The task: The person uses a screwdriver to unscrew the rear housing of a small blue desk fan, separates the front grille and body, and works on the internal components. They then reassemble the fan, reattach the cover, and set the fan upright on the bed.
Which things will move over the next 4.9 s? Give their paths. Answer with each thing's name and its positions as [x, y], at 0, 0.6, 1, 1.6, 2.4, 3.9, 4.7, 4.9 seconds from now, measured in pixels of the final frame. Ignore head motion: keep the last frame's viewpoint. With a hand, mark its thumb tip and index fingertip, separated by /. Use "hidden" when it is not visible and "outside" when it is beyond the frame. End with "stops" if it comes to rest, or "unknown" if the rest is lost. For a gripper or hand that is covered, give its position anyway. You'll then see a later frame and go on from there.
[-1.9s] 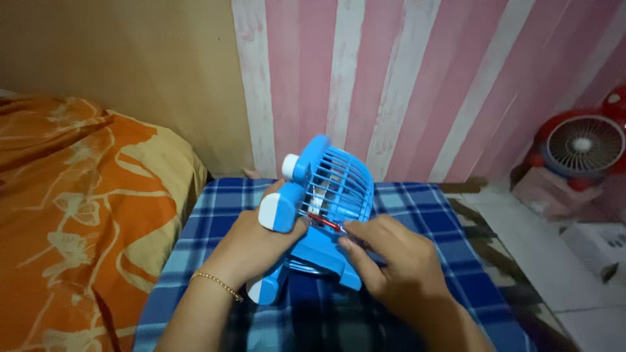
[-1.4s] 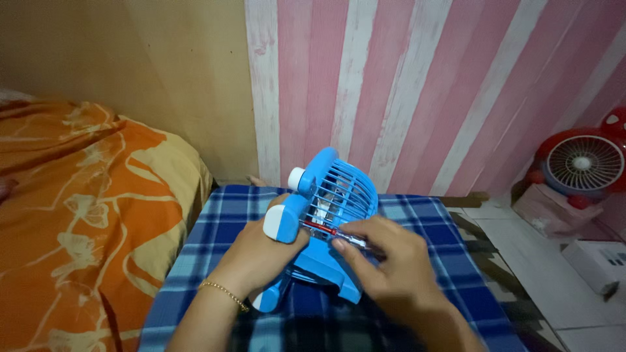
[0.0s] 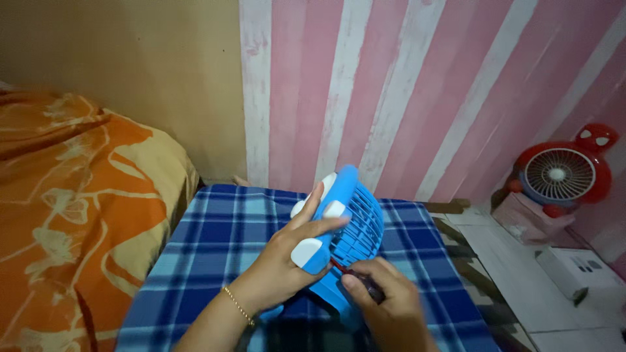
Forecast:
small blue desk fan: [337, 238] [304, 216] [312, 222] [319, 223] stops
red screwdriver with clear handle: [354, 276] [320, 242] [325, 239] [333, 241] [333, 247] [337, 245] [337, 251] [333, 245]
left hand: [335, 265]/[349, 220] [299, 242]/[284, 223] [304, 242]/[289, 226] [308, 245]/[295, 226] [306, 246]/[293, 226] [308, 253]/[293, 230] [308, 251]/[294, 227] [309, 252]/[298, 231]
right hand: [348, 281]/[353, 269] [321, 253]/[329, 240] [329, 250]/[342, 239] [338, 253]/[349, 245] [331, 252]/[343, 247] [343, 255]/[349, 252] [345, 266]/[356, 258] [348, 245]/[354, 256]

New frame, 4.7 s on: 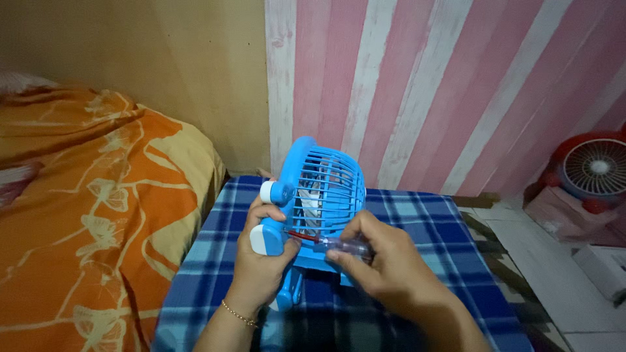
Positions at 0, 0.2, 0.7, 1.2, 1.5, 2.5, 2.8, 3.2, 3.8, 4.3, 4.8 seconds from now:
red screwdriver with clear handle: [328, 242] [325, 237] [327, 242] [324, 239] [322, 244] [318, 245] [325, 236] [321, 237] [323, 230] [322, 230] [318, 234]
right hand: [335, 258]/[348, 249] [340, 236]/[348, 248] [334, 254]/[341, 254] [334, 255]/[342, 246] [333, 244]/[344, 254] [326, 244]/[337, 253] [334, 245]/[342, 242] [331, 252]/[342, 240] [336, 235]/[342, 236] [335, 240]/[341, 233] [332, 245]/[338, 236]

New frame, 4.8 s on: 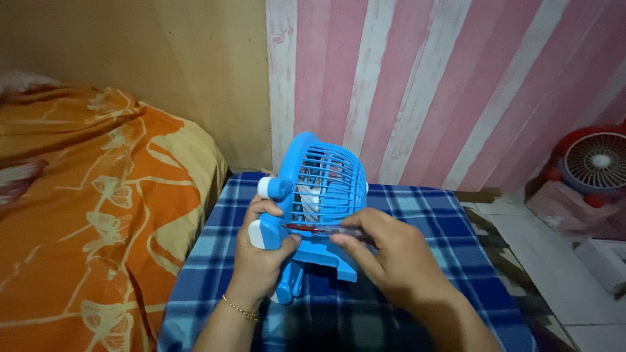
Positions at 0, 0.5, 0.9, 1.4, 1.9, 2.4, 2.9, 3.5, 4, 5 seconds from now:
small blue desk fan: [311, 205] [306, 205] [310, 204] [307, 204] [311, 204] [293, 210] [293, 210] [294, 209] [293, 209] [302, 209]
red screwdriver with clear handle: [323, 230] [312, 238] [322, 230] [311, 234] [324, 227] [295, 236] [300, 241] stops
left hand: [299, 240]/[280, 214] [292, 239]/[271, 211] [300, 237]/[278, 210] [293, 239]/[271, 212] [302, 240]/[282, 215] [280, 249]/[253, 219] [279, 249]/[251, 218] [280, 248]/[252, 218] [281, 248]/[255, 219] [289, 252]/[267, 225]
right hand: [337, 239]/[341, 231] [327, 259]/[336, 243] [331, 248]/[342, 229] [324, 226]/[337, 248] [335, 236]/[347, 235] [307, 252]/[318, 237] [309, 257]/[320, 239] [310, 256]/[324, 239] [310, 257]/[323, 239] [309, 248]/[332, 260]

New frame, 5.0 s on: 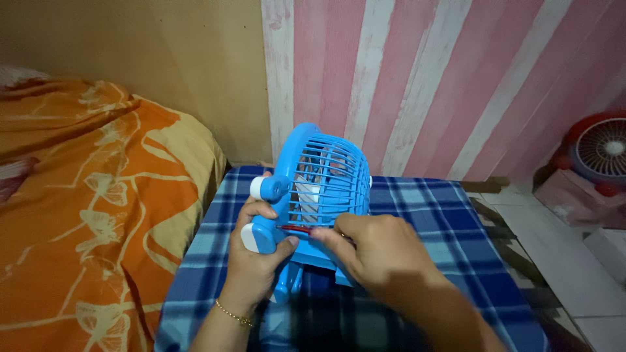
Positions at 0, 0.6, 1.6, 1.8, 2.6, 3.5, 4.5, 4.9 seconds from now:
small blue desk fan: [311, 198] [311, 197] [356, 191] [330, 187] [339, 195] [347, 194] [372, 194] [358, 188]
red screwdriver with clear handle: [313, 231] [312, 238] [414, 249] [415, 252] [437, 281] [479, 243] [421, 200] [381, 195]
left hand: [297, 243]/[276, 215] [298, 242]/[275, 214] [359, 218]/[357, 195] [338, 218]/[368, 198] [355, 229]/[357, 195] [282, 213]/[276, 216] [401, 228]/[358, 170] [378, 233]/[358, 195]
right hand: [320, 238]/[342, 250] [313, 256]/[329, 244] [413, 255]/[426, 254] [414, 257]/[426, 255] [442, 293]/[453, 268] [463, 254]/[459, 258] [390, 233]/[402, 208] [380, 224]/[357, 193]

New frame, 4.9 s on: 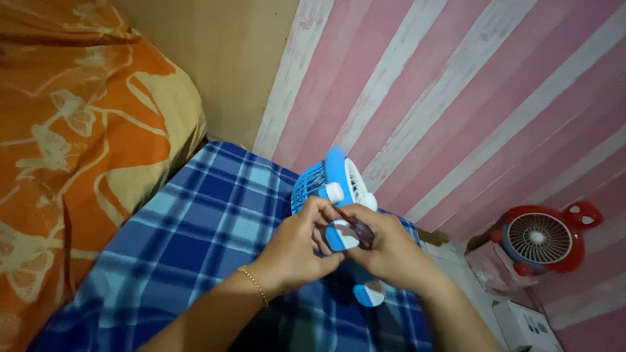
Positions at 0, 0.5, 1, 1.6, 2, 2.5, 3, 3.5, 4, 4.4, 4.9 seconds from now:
small blue desk fan: [335, 210] [346, 245] [335, 235] [337, 232] [335, 235] [329, 232] [333, 233] [347, 254] [337, 242] [331, 246] [336, 240]
red screwdriver with clear handle: [354, 225] [415, 213] [374, 203] [379, 166] [346, 152] [330, 153] [417, 169] [427, 212] [341, 169] [326, 169] [337, 167]
left hand: [340, 258]/[334, 217] [377, 243]/[381, 201] [356, 225]/[351, 189] [352, 222]/[342, 190] [347, 214]/[339, 182] [331, 193]/[322, 184] [385, 190]/[386, 183] [396, 237]/[378, 232] [339, 207]/[321, 219] [333, 210]/[327, 228] [350, 239]/[324, 209]
right hand: [344, 250]/[333, 215] [371, 235]/[382, 196] [356, 225]/[346, 184] [385, 181]/[376, 167] [367, 217]/[342, 169] [343, 213]/[334, 177] [364, 212]/[394, 183] [372, 261]/[399, 220] [358, 238]/[335, 190] [348, 240]/[326, 191] [353, 238]/[334, 185]

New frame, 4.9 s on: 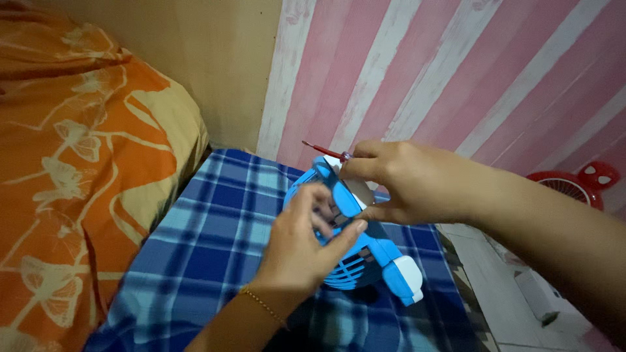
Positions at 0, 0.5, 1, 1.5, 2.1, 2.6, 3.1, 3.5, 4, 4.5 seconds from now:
small blue desk fan: [347, 230] [348, 236] [347, 237] [338, 228] [349, 211] [308, 207] [308, 225] [306, 226] [297, 233] [289, 231]
red screwdriver with clear handle: [338, 155] [335, 158] [339, 155] [399, 177] [446, 198] [390, 219] [405, 232] [419, 245] [390, 229] [373, 207]
left hand: [361, 226]/[331, 200] [357, 222]/[335, 184] [359, 221]/[336, 180] [355, 227]/[354, 172] [368, 181]/[350, 158] [404, 174]/[353, 157] [375, 190]/[348, 174] [383, 173]/[345, 171] [365, 179]/[324, 184] [362, 176]/[316, 187]
right hand: [364, 225]/[338, 174] [374, 221]/[348, 185] [376, 226]/[343, 173] [360, 255]/[385, 193] [398, 235]/[423, 226] [375, 235]/[369, 242] [387, 246]/[376, 243] [417, 258]/[425, 248] [389, 241]/[395, 227] [377, 252]/[375, 212]

